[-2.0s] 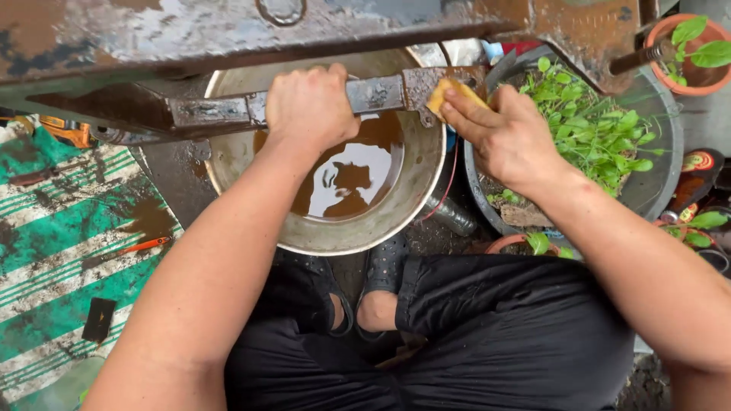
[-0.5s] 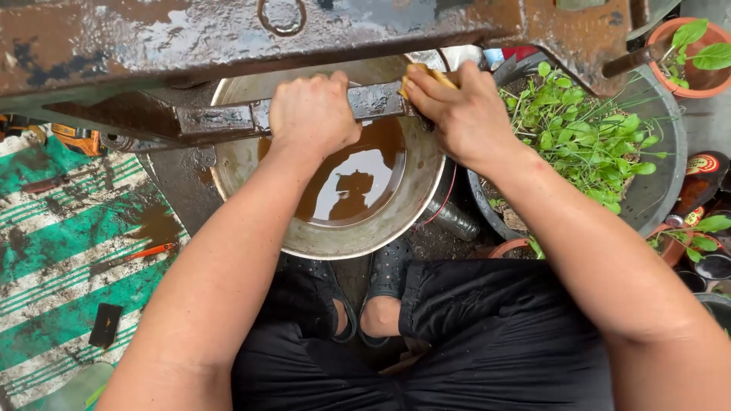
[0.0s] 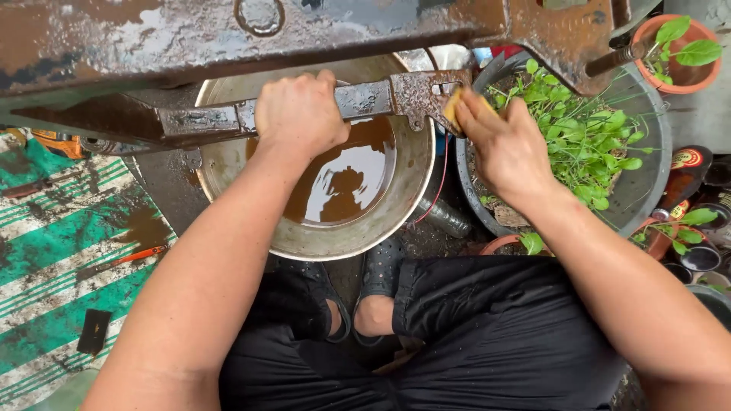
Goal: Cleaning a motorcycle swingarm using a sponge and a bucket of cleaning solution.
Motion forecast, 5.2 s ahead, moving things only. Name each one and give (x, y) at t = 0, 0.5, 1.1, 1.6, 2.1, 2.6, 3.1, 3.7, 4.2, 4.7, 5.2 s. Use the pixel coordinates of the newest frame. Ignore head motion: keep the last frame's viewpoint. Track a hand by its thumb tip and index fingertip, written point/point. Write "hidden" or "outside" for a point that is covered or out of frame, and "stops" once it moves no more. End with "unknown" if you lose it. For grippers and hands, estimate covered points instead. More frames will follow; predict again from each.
rusty motorcycle swingarm: (260, 46) (268, 55) (272, 39) (284, 50) (273, 36) (271, 38) (269, 41) (270, 37) (262, 56) (272, 42) (280, 55)
yellow scrubbing sponge: (459, 107) (463, 83) (456, 61) (449, 80) (444, 116) (449, 85) (448, 80) (405, 96) (452, 86) (464, 63) (452, 66)
left hand: (325, 120)/(320, 99) (334, 122)/(324, 102) (322, 121)/(320, 103) (320, 122)/(322, 104) (340, 123)/(324, 98) (340, 124)/(323, 98) (335, 123)/(322, 100) (320, 121)/(321, 101) (342, 126)/(326, 98) (322, 120)/(322, 102) (324, 125)/(324, 105)
right hand: (492, 127)/(459, 102) (478, 134)/(465, 86) (417, 120)/(466, 67) (400, 131)/(457, 74) (352, 146)/(396, 75) (379, 152)/(391, 72) (377, 154)/(390, 72) (412, 159)/(400, 92) (442, 147)/(461, 72) (421, 96)/(470, 60) (427, 81)/(452, 60)

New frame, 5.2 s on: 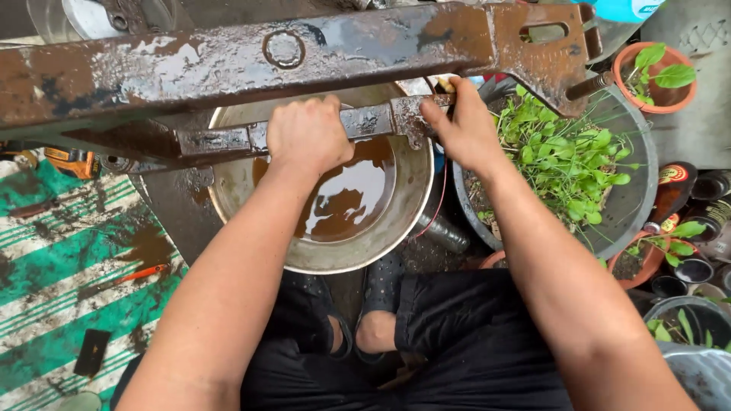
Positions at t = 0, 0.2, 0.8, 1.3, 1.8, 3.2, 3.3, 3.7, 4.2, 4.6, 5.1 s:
rusty motorcycle swingarm: (284, 74) (283, 73) (272, 71) (273, 81) (279, 78) (294, 71) (302, 64) (350, 71) (365, 48) (331, 44) (304, 68)
yellow scrubbing sponge: (447, 85) (461, 103) hidden hidden (472, 124) (500, 137) (496, 112) (483, 102) (466, 89) (451, 78) (432, 94)
left hand: (326, 140)/(325, 121) (330, 135)/(328, 116) (329, 136)/(328, 118) (326, 133)/(326, 119) (328, 137)/(326, 125) (330, 130)/(327, 117) (337, 132)/(326, 111) (332, 127)/(329, 109) (343, 122)/(338, 103) (327, 122)/(326, 104) (330, 118)/(324, 118)
right hand: (424, 98)/(446, 79) (431, 124)/(463, 91) (434, 73)/(438, 70) (400, 121)/(458, 63) (378, 145)/(428, 81) (509, 113)/(485, 99) (494, 135)/(474, 121) (334, 178)/(322, 179) (356, 177)/(346, 176) (474, 75)/(455, 59) (398, 145)/(422, 83)

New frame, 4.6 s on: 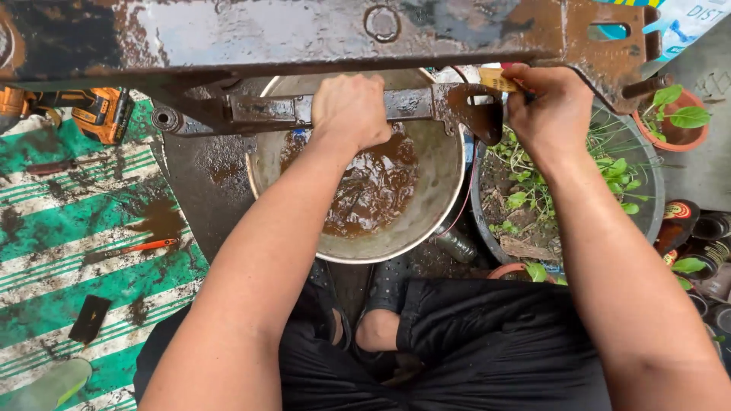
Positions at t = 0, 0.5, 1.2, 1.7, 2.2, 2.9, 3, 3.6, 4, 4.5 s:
rusty motorcycle swingarm: (382, 49) (354, 68) (360, 81) (342, 75) (347, 86) (342, 77) (335, 67) (329, 74) (324, 71) (325, 67)
yellow scrubbing sponge: (493, 94) (472, 107) (459, 115) (476, 102) (476, 112) (509, 122) (522, 138) (493, 124) (493, 141) (494, 157)
left hand: (366, 122)/(366, 105) (371, 118)/(365, 117) (376, 127)/(366, 133) (368, 130)/(360, 135) (366, 132)/(364, 138) (375, 129)/(363, 132) (369, 129)/(364, 129) (371, 133)/(360, 126) (369, 127)/(364, 114) (365, 124)/(365, 113)
right hand: (516, 93)/(499, 76) (433, 152)/(462, 95) (456, 98)/(467, 110) (471, 102)/(454, 104) (457, 94)/(485, 102) (490, 107)/(500, 114) (518, 103)/(519, 116) (488, 99)/(494, 109) (487, 109)/(492, 113) (477, 127)/(490, 122)

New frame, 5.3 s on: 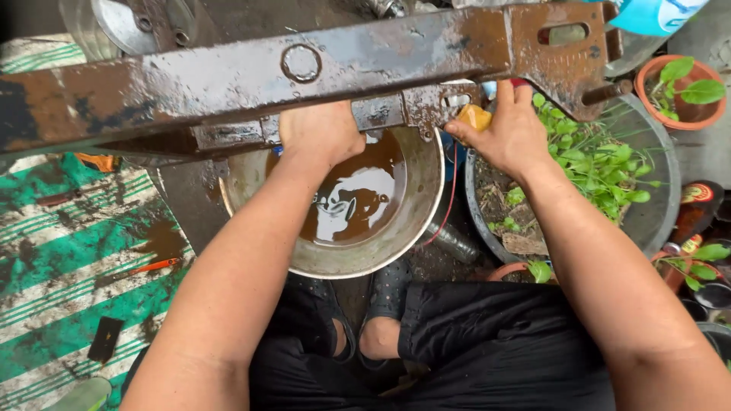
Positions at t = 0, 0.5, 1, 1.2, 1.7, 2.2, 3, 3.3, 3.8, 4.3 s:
rusty motorcycle swingarm: (302, 88) (307, 77) (310, 77) (316, 82) (315, 80) (313, 81) (317, 83) (328, 83) (336, 62) (353, 43)
yellow scrubbing sponge: (474, 118) (481, 124) (482, 141) (469, 128) (445, 113) (437, 93) (394, 100) (471, 104) (394, 88) (390, 89)
left hand: (334, 136)/(336, 141) (347, 135)/(341, 126) (348, 135)/(342, 120) (351, 138)/(341, 132) (342, 134)/(341, 133) (343, 131)/(336, 133) (347, 134)/(339, 128) (352, 136)/(340, 130) (374, 133)/(339, 94) (201, 122)/(158, 139)
right hand: (443, 118)/(494, 79) (455, 130)/(503, 88) (463, 125)/(488, 109) (447, 113)/(484, 94) (421, 101)/(461, 115) (412, 85)/(464, 115) (411, 72)/(421, 86) (420, 76)/(424, 90) (419, 67)/(434, 88) (384, 78)/(399, 60)

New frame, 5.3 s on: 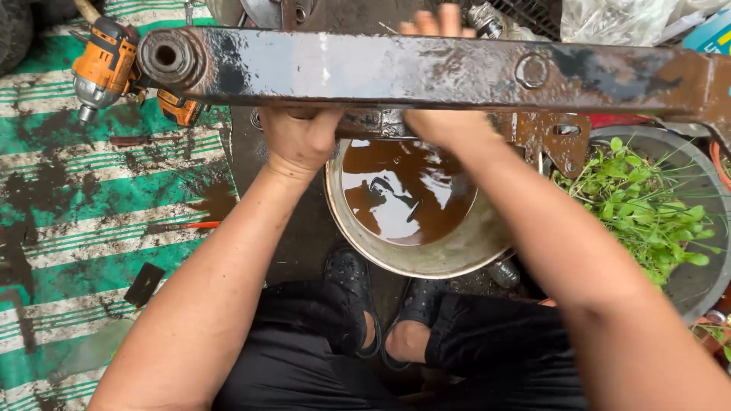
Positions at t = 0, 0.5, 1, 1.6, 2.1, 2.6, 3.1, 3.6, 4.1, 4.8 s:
rusty motorcycle swingarm: (503, 85) (508, 84) (505, 78) (515, 97) (510, 88) (515, 75) (516, 81) (515, 84) (506, 88) (516, 88)
yellow scrubbing sponge: (512, 124) (520, 132) (455, 139) (435, 136) (402, 124) (385, 123) (434, 130) (427, 132) (442, 129) (365, 121)
left hand: (338, 97)/(337, 94) (336, 100)/(328, 127) (338, 89)/(329, 115) (347, 94)/(342, 107) (344, 91)/(337, 104) (348, 81)/(335, 80) (346, 82)/(334, 73) (351, 85)/(341, 88) (335, 91)/(332, 100) (346, 86)/(344, 92)
right hand: (405, 81)/(410, 28) (438, 86)/(469, 37) (442, 111)/(452, 116) (424, 105)/(433, 116) (401, 124)/(413, 138) (396, 92)/(400, 105) (366, 106)/(372, 97) (362, 93)/(363, 107) (350, 91)/(365, 100) (384, 90)/(384, 92)

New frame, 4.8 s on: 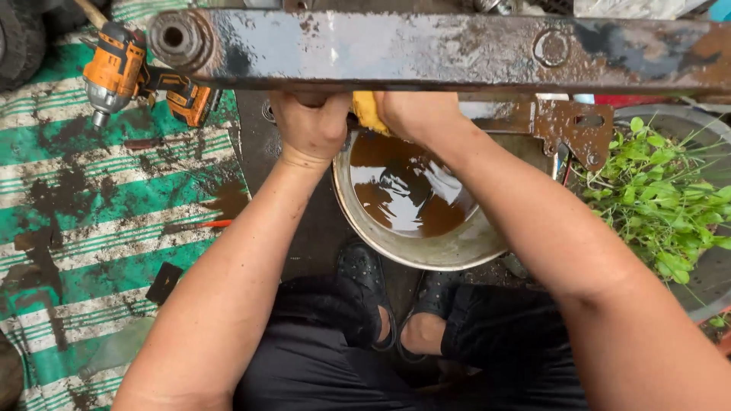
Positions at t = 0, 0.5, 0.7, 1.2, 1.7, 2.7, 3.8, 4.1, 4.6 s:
rusty motorcycle swingarm: (523, 66) (517, 67) (513, 81) (504, 72) (484, 72) (482, 74) (468, 48) (469, 53) (489, 44)
yellow scrubbing sponge: (369, 111) (434, 122) (509, 128) (507, 118) (489, 116) (466, 116) (514, 123) (594, 166) (393, 171)
left hand: (347, 74)/(346, 80) (347, 74)/(341, 79) (351, 71)/(348, 88) (338, 74)/(339, 97) (326, 69)/(320, 100) (319, 78)/(317, 107) (340, 66)/(335, 73) (357, 75)/(328, 69) (338, 72)/(320, 77)
right hand: (387, 78)/(387, 80) (352, 84)/(362, 94) (416, 100)/(430, 120) (463, 80)/(466, 97) (437, 75)/(441, 90) (396, 93)/(403, 104) (527, 96)/(551, 109) (611, 145)/(603, 158) (377, 172)/(377, 162)

